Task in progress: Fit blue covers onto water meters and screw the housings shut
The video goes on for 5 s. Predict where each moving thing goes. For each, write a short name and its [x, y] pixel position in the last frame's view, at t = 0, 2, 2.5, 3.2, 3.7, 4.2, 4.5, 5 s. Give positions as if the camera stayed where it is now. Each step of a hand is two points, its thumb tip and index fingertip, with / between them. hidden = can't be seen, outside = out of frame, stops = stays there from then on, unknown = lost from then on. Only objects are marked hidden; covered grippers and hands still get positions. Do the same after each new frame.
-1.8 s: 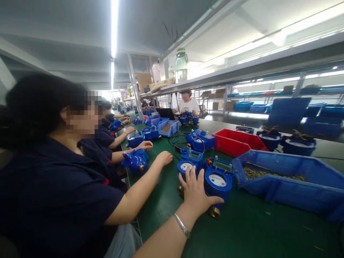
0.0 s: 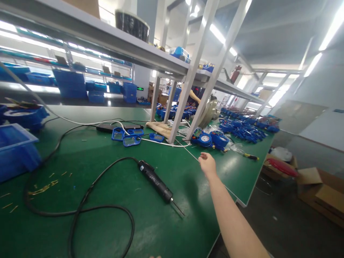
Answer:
blue water meter with brass fittings: [203, 140] [201, 183] [190, 185] outside hidden hidden hidden hidden
right hand: [199, 153]/[200, 153] [209, 184]/[210, 189] [197, 183]/[197, 181] outside/[122, 253] unknown

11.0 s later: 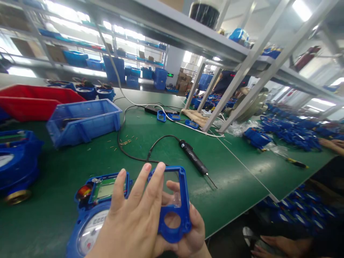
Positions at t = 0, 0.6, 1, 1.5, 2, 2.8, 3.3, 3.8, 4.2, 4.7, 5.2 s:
blue water meter with brass fittings: [98, 214] [98, 214] [98, 214] [98, 214] [98, 214] [99, 218] [94, 218] [99, 218] [108, 217] [106, 218] [102, 187]
blue meter cover with clear window: [171, 203] [173, 194] [154, 198] [149, 204] [103, 227] [95, 186] [98, 188] [96, 188] [106, 186] [103, 187] [96, 217]
left hand: [179, 225]/[163, 182] [162, 250]/[162, 224] [161, 244]/[149, 181] [146, 243]/[159, 225] unknown
right hand: [191, 204]/[170, 183] [191, 187]/[171, 176] [171, 190]/[152, 176] [170, 202]/[148, 182] [116, 233]/[112, 202] [101, 195]/[88, 170] [107, 197]/[92, 174] [98, 199]/[98, 173] [119, 161]/[109, 176] [116, 163]/[110, 176] [102, 210]/[100, 166]

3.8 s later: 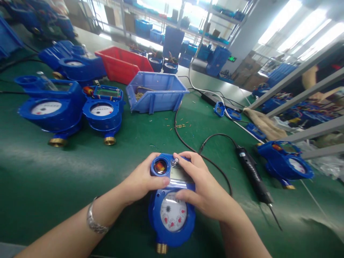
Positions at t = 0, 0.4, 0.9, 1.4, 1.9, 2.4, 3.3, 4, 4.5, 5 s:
blue water meter with brass fittings: [171, 203] [172, 202] [170, 201] [182, 175] [174, 180] [167, 175] [171, 180] [164, 176] stops
blue meter cover with clear window: [172, 171] [176, 172] [173, 172] [186, 213] [175, 212] [164, 204] [155, 207] [160, 203] [162, 205] [167, 205]
left hand: [173, 178]/[169, 160] [177, 179]/[169, 161] [173, 180]/[168, 160] [171, 207]/[169, 155] [159, 176]/[157, 161] [164, 173]/[169, 171] [164, 175]/[168, 168] [159, 168]/[162, 172] [159, 175]/[159, 176] [161, 173]/[163, 173]
right hand: [177, 186]/[173, 156] [187, 150]/[175, 161] [185, 152]/[179, 162] [196, 211]/[192, 158] [197, 205]/[192, 183] [209, 190]/[199, 182] [174, 184]/[175, 180] [207, 180]/[203, 174] [193, 193]/[192, 197] [181, 172]/[182, 172]

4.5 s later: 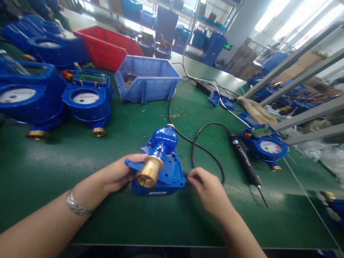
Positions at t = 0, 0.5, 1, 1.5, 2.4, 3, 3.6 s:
blue meter cover with clear window: [156, 191] [161, 192] [162, 189] [161, 187] [162, 189] [163, 188] [150, 190]
left hand: [152, 163]/[153, 164] [154, 161]/[157, 161] [154, 157]/[160, 157] [153, 155]/[161, 154] [153, 156]/[160, 155] [153, 153]/[160, 153] [155, 157]/[161, 161]
right hand: [188, 179]/[187, 183] [175, 159]/[177, 159] [185, 115]/[186, 116] [183, 112]/[184, 114] [190, 139]/[187, 137] [180, 110]/[181, 112] [167, 191]/[160, 197]

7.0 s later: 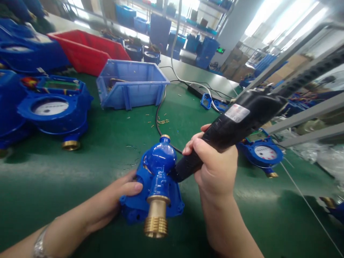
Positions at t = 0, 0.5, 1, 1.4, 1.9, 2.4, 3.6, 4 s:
black corded electric screwdriver: [228, 131] [226, 138] hidden [319, 198] [265, 180] [254, 185] [285, 220] hidden
left hand: [146, 182]/[157, 172] [148, 184]/[158, 171] [145, 182]/[155, 176] [145, 183]/[157, 176] [145, 184]/[154, 175] [146, 185]/[155, 174] [141, 186]/[151, 173] [142, 185]/[151, 173]
right hand: [192, 137]/[201, 129] [192, 142]/[202, 133] [307, 149]/[322, 116] [290, 180]/[306, 155] [216, 183]/[228, 165] [215, 187]/[226, 164] [214, 254]/[198, 203] unknown

